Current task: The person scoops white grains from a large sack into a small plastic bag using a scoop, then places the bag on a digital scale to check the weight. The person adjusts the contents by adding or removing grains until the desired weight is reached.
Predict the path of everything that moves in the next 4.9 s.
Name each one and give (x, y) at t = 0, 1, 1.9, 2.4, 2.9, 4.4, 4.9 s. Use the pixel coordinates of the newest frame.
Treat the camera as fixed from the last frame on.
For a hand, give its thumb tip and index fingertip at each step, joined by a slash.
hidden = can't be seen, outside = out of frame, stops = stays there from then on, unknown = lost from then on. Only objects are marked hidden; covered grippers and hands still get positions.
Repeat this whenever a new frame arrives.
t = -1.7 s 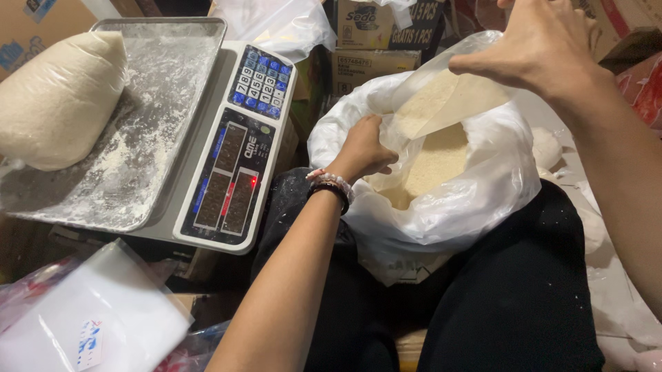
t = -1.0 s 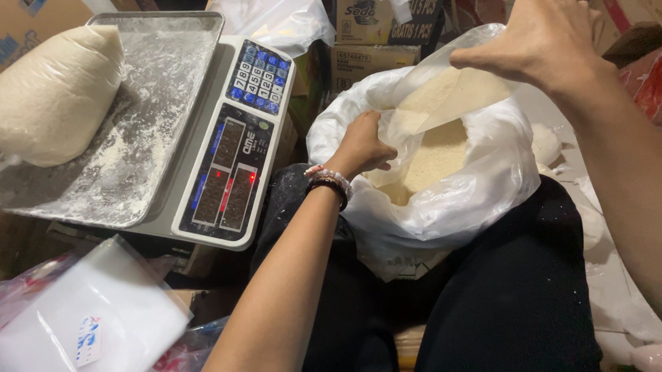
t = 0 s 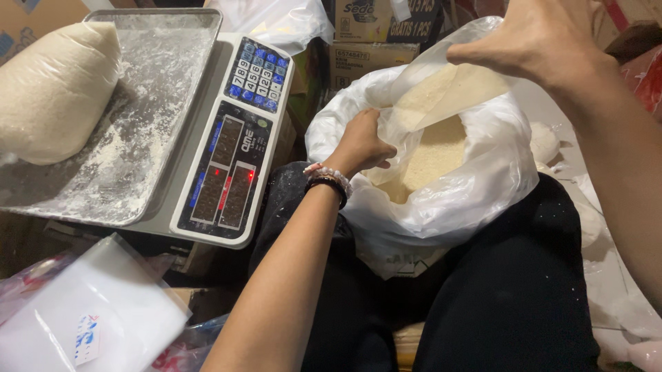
right hand: (456, 55)/(507, 26) (457, 55)/(515, 29) (454, 52)/(499, 11) (451, 54)/(500, 9) (447, 56)/(504, 8) (443, 59)/(500, 12) (440, 59)/(490, 7)

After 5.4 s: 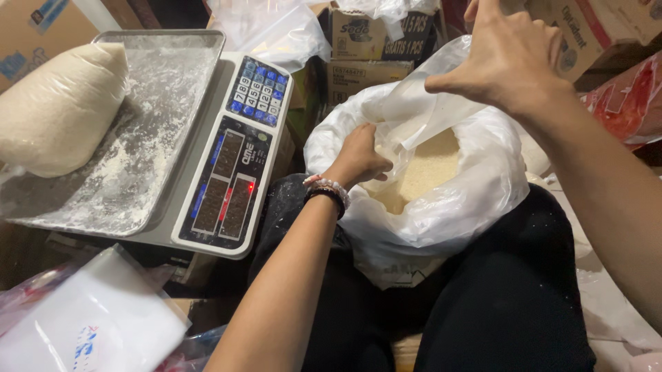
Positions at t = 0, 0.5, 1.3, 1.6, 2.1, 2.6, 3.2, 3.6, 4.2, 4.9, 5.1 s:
translucent plastic scoop: (430, 102) (427, 106) (416, 92) (433, 77) (429, 140) (421, 177) (422, 175) (427, 166) (456, 108) (449, 95) (447, 95)
small open clear bag of grains: (386, 172) (387, 171) (388, 164) (386, 162) (392, 164) (387, 161) (388, 157) (387, 156) (392, 160) (393, 165) (393, 166)
left hand: (387, 166)/(382, 133) (389, 162)/(386, 130) (386, 160)/(383, 130) (384, 154)/(374, 126) (390, 159)/(375, 137) (375, 157)/(368, 135) (380, 157)/(371, 132) (379, 158)/(371, 135) (383, 148)/(372, 130) (396, 164)/(376, 139) (397, 165)/(376, 139)
right hand: (433, 90)/(477, 25) (427, 95)/(469, 19) (416, 96)/(443, 24) (446, 70)/(488, 15) (428, 139)/(434, 102) (426, 180)/(420, 147) (428, 165)/(426, 154) (441, 133)/(440, 132) (492, 76)/(487, 78) (476, 61)/(485, 54) (473, 61)/(482, 48)

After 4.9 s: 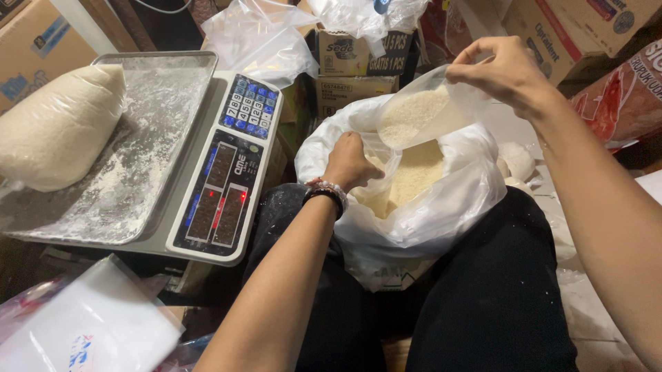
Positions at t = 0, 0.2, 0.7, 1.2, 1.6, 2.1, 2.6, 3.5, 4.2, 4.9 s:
right hand: (450, 78)/(458, 71) (446, 79)/(456, 66) (436, 88)/(450, 68) (432, 90)/(449, 65) (428, 89)/(447, 63) (426, 91)/(444, 63) (424, 93)/(442, 63) (422, 94)/(441, 65) stops

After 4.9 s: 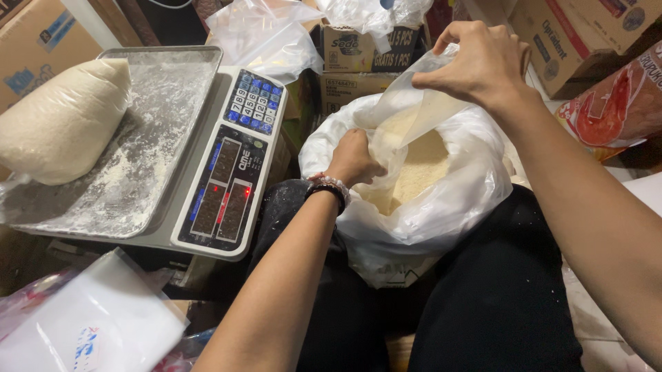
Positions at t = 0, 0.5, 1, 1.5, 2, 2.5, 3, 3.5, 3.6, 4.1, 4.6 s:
translucent plastic scoop: (416, 106) (414, 110) (411, 115) (408, 114) (428, 146) (411, 174) stops
small open clear bag of grains: (382, 178) (382, 180) (382, 180) (381, 177) (383, 171) (383, 171) (382, 169) (385, 167) (384, 167) (386, 163) (391, 165)
left hand: (384, 173)/(367, 148) (385, 175)/(366, 150) (385, 176)/(368, 151) (384, 173)/(368, 149) (375, 170)/(366, 150) (368, 167)/(369, 156) (361, 159)/(360, 144) (372, 148)/(355, 147) (370, 164)/(355, 148) (368, 159)/(369, 157) (374, 153)/(366, 153)
right hand: (419, 83)/(441, 53) (419, 89)/(439, 59) (411, 100)/(430, 63) (413, 101)/(431, 67) (431, 150)/(419, 117) (394, 143)/(400, 139) (405, 133)/(413, 138) (383, 143)/(395, 142) (383, 139)/(394, 142) (398, 129)/(411, 132) (380, 144)/(381, 136)

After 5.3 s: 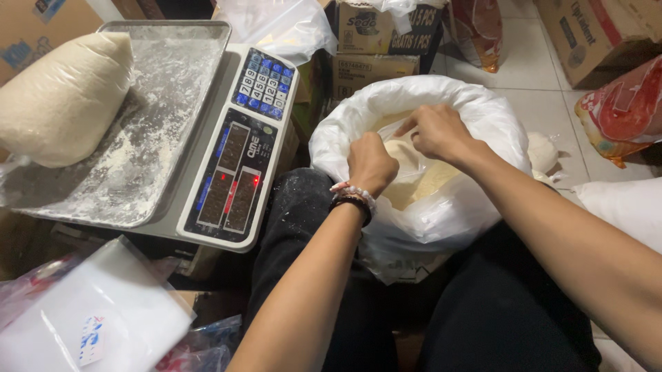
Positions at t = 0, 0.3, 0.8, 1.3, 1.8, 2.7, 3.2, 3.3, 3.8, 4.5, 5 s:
small open clear bag of grains: (401, 165) (402, 162) (399, 153) (398, 126) (384, 98) (281, 37) outside outside outside (100, 3) (91, 5)
left hand: (388, 157)/(381, 154) (388, 149)/(383, 135) (376, 131)/(376, 110) (369, 89)/(375, 68) (340, 34)/(352, 32) outside outside outside outside outside outside
right hand: (421, 138)/(399, 132) (431, 134)/(408, 125) (435, 113)/(407, 104) (441, 64)/(412, 52) (433, 5)/outside outside outside outside outside outside outside

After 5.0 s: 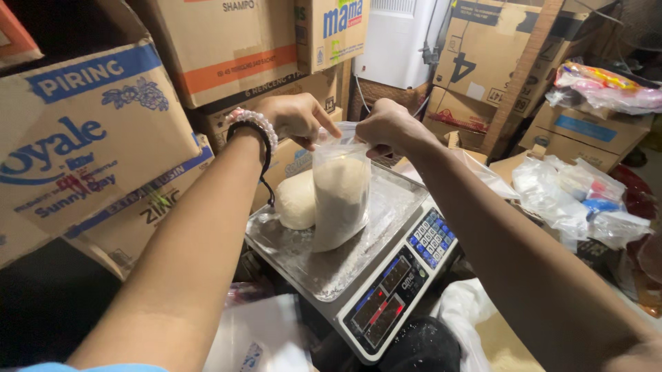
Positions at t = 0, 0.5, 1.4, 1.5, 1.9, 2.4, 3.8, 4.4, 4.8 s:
small open clear bag of grains: (340, 192) (344, 188) (344, 187) (345, 187) (346, 186) (352, 210) stops
left hand: (311, 138)/(334, 136) (340, 131)/(322, 137) (333, 141)/(325, 136) (336, 138)/(325, 134) (340, 126)/(350, 107) (350, 106)/(368, 90) (392, 133)/(413, 112) (421, 172)/(436, 155) (444, 205)/(463, 183)
right hand: (360, 134)/(370, 143) (350, 141)/(364, 128) (351, 132)/(351, 127) (351, 130)/(352, 125) (357, 125)/(353, 121) (361, 115)/(358, 106) (399, 133)/(394, 122) (422, 171)/(412, 163) (454, 207)/(439, 198)

